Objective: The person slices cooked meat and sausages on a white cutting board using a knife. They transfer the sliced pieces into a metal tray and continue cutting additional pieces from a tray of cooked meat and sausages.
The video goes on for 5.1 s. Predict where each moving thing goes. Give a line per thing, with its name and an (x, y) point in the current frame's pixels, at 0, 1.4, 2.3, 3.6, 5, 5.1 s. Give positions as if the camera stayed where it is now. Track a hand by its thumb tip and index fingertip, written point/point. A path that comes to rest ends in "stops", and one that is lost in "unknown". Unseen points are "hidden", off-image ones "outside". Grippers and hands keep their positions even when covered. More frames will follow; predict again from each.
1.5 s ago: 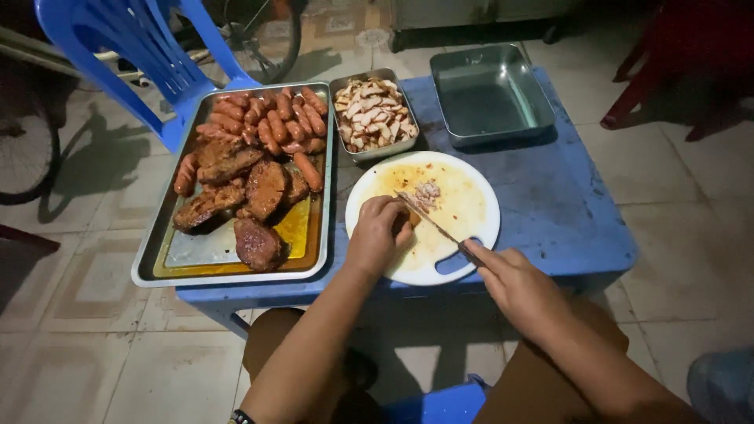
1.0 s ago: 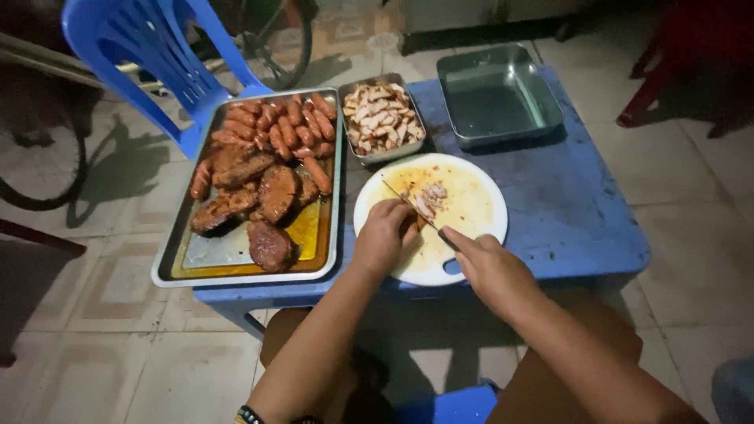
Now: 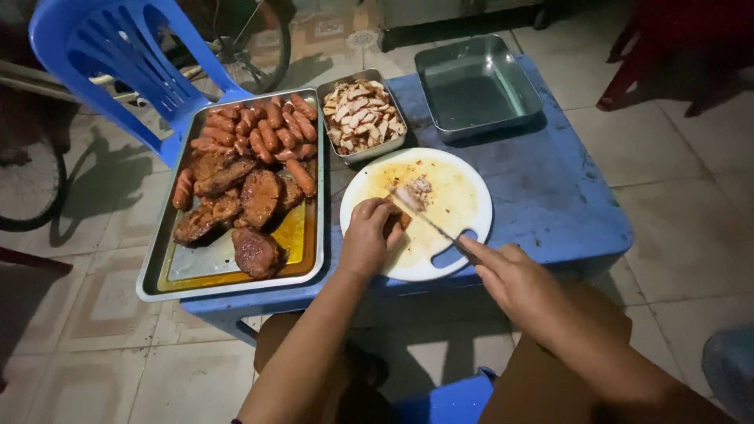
kitchen knife with dark handle: (438, 231) (431, 234) (418, 226) (424, 237) (429, 228) (428, 227)
small piece of cooked pork: (398, 218) (395, 217) (394, 215) (391, 221) (383, 214) (385, 215)
left hand: (395, 224)/(395, 212) (394, 225)/(392, 211) (394, 225)/(390, 213) (388, 226)/(386, 216) (394, 227)/(375, 199) (396, 227)/(382, 195)
right hand: (481, 267)/(465, 237) (478, 269)/(458, 237) (459, 260)/(441, 231) (466, 272)/(448, 240) (464, 269)/(449, 234) (462, 265)/(450, 231)

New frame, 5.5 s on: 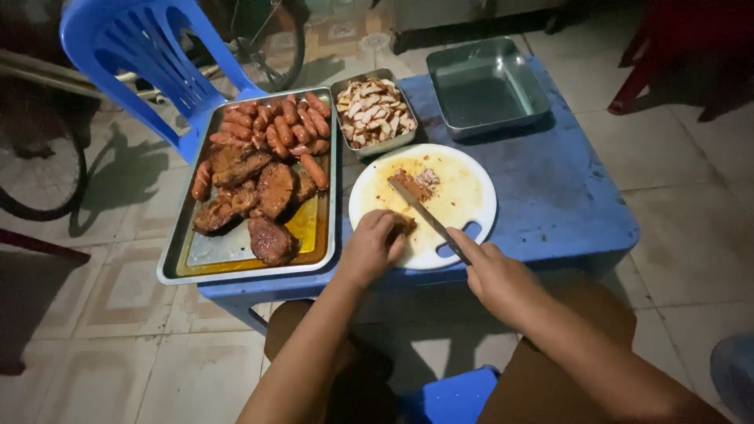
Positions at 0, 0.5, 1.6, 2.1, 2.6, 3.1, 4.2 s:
kitchen knife with dark handle: (434, 223) (429, 239) (427, 226) (408, 225) (418, 232) (427, 233) (403, 219)
left hand: (405, 240)/(404, 227) (396, 229)/(393, 212) (394, 228)/(394, 217) (396, 229)/(397, 219) (395, 229)/(396, 219) (396, 230)/(393, 220) (392, 225)/(391, 223)
right hand: (472, 271)/(453, 229) (504, 307)/(445, 247) (474, 273)/(442, 235) (454, 264)/(421, 231) (469, 278)/(433, 239) (475, 288)/(443, 243) (455, 260)/(415, 225)

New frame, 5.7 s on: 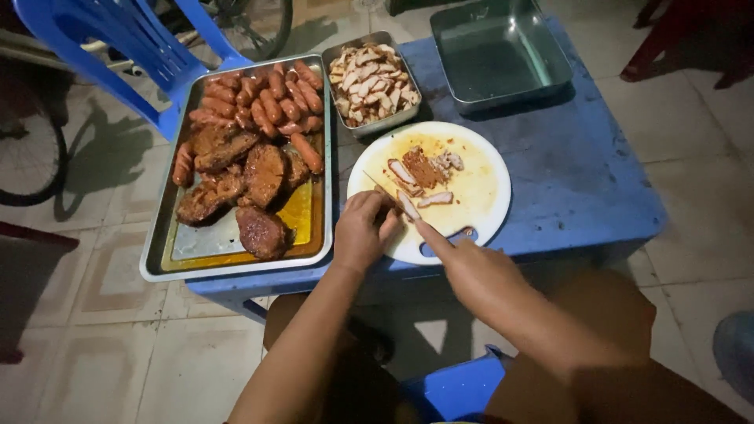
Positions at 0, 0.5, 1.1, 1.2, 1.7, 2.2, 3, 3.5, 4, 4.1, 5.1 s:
kitchen knife with dark handle: (409, 216) (418, 212) (418, 222) (424, 208) (398, 213) (422, 234) (416, 230) (400, 222) (421, 233) (418, 234) (410, 233)
right hand: (460, 261)/(421, 221) (473, 264)/(434, 221) (468, 265)/(433, 221) (471, 259)/(436, 218) (452, 268)/(411, 224) (481, 296)/(439, 242) (470, 280)/(437, 235) (446, 267)/(412, 229) (474, 294)/(443, 241) (469, 295)/(439, 244) (456, 291)/(428, 243)

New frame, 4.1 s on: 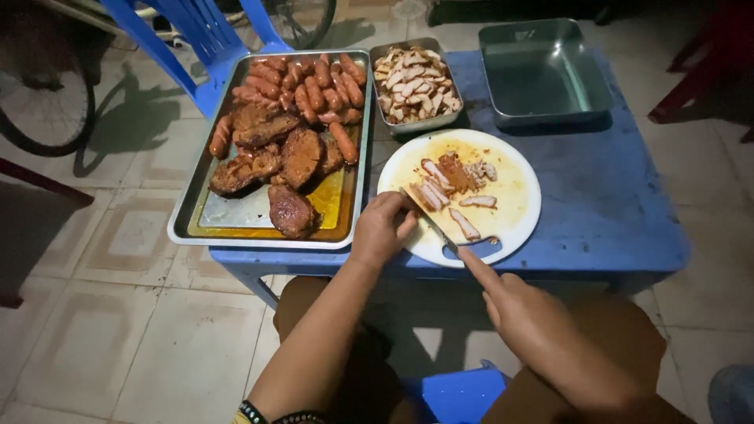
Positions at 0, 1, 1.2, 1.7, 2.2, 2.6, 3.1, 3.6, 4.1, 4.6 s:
kitchen knife with dark handle: (443, 236) (435, 234) (418, 220) (437, 228) (420, 220) (470, 222) (480, 158) (481, 152) (493, 154) (492, 155)
pile of browned pork slices: (448, 178) (448, 178) (448, 178) (448, 178) (448, 178) (448, 178) (450, 180) (457, 176) (417, 59) (423, 64)
left hand: (413, 216)/(411, 209) (411, 218)/(408, 212) (412, 217)/(407, 213) (411, 218)/(408, 213) (414, 218)/(410, 212) (424, 210)/(416, 198) (439, 187)/(431, 161) (467, 181)/(461, 171) (419, 63)/(418, 49) (426, 64)/(418, 41)
right hand: (486, 302)/(463, 248) (473, 297)/(451, 246) (452, 271)/(428, 229) (478, 293)/(460, 239) (456, 275)/(432, 233) (524, 282)/(506, 231) (518, 198)/(522, 154) (519, 195)/(526, 154) (525, 198)/(535, 164) (526, 198)/(532, 169)

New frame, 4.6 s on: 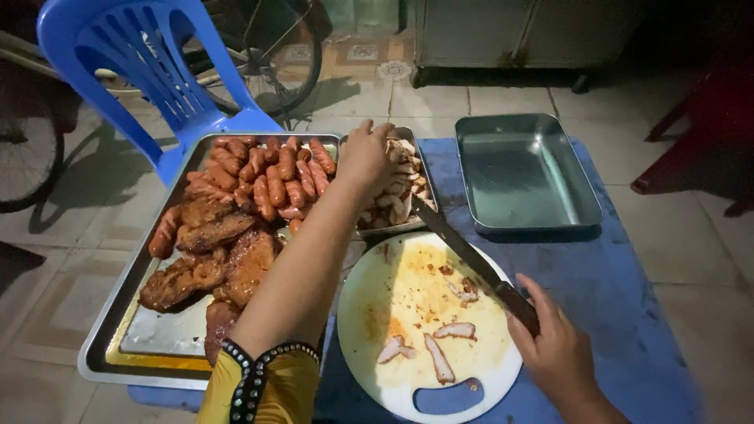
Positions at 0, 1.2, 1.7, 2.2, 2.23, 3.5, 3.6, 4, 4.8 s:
kitchen knife with dark handle: (474, 259) (486, 236) (478, 241) (476, 240) (475, 238) (480, 244) stops
handful of pale pork strips: (436, 345) (435, 353) (436, 363) (433, 351) (433, 345) hidden hidden hidden hidden
left hand: (401, 155)/(394, 129) (440, 338)/(437, 314) (450, 377)/(436, 309) (436, 352)/(439, 330) (436, 344)/(439, 324) (457, 386)/(450, 379) (455, 383)/(445, 377) (442, 323)/(448, 314) (390, 255)/(393, 248)
right hand: (513, 316)/(519, 278) (515, 301)/(527, 272) stops

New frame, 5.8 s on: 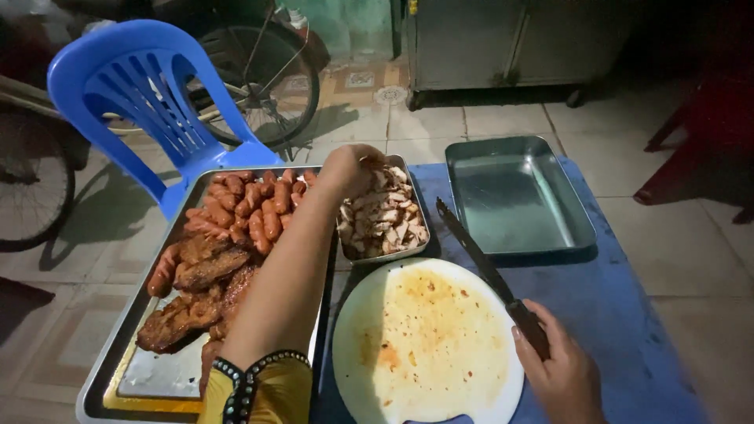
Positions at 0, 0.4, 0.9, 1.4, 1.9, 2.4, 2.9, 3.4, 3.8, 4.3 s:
kitchen knife with dark handle: (492, 277) (493, 277) (492, 278) (491, 276) (490, 277) (482, 272) (473, 281) stops
large metal tray of meat and sausages: (218, 289) (218, 289) (218, 289) (218, 289) (218, 289) (218, 289) (218, 289) (220, 305) (223, 303) (206, 331)
glazed oval pork chop: (239, 292) (239, 292) (239, 292) (239, 292) (239, 292) (239, 292) (229, 334) outside stops
left hand: (367, 172)/(383, 163) (370, 160)/(368, 151) (361, 172)/(368, 166) (376, 185)/(379, 169) (360, 178)/(370, 157) (248, 265)/(256, 247) (247, 329)/(256, 283) (336, 328)/(295, 283) (328, 339)/(322, 336) (299, 379)/(281, 381)

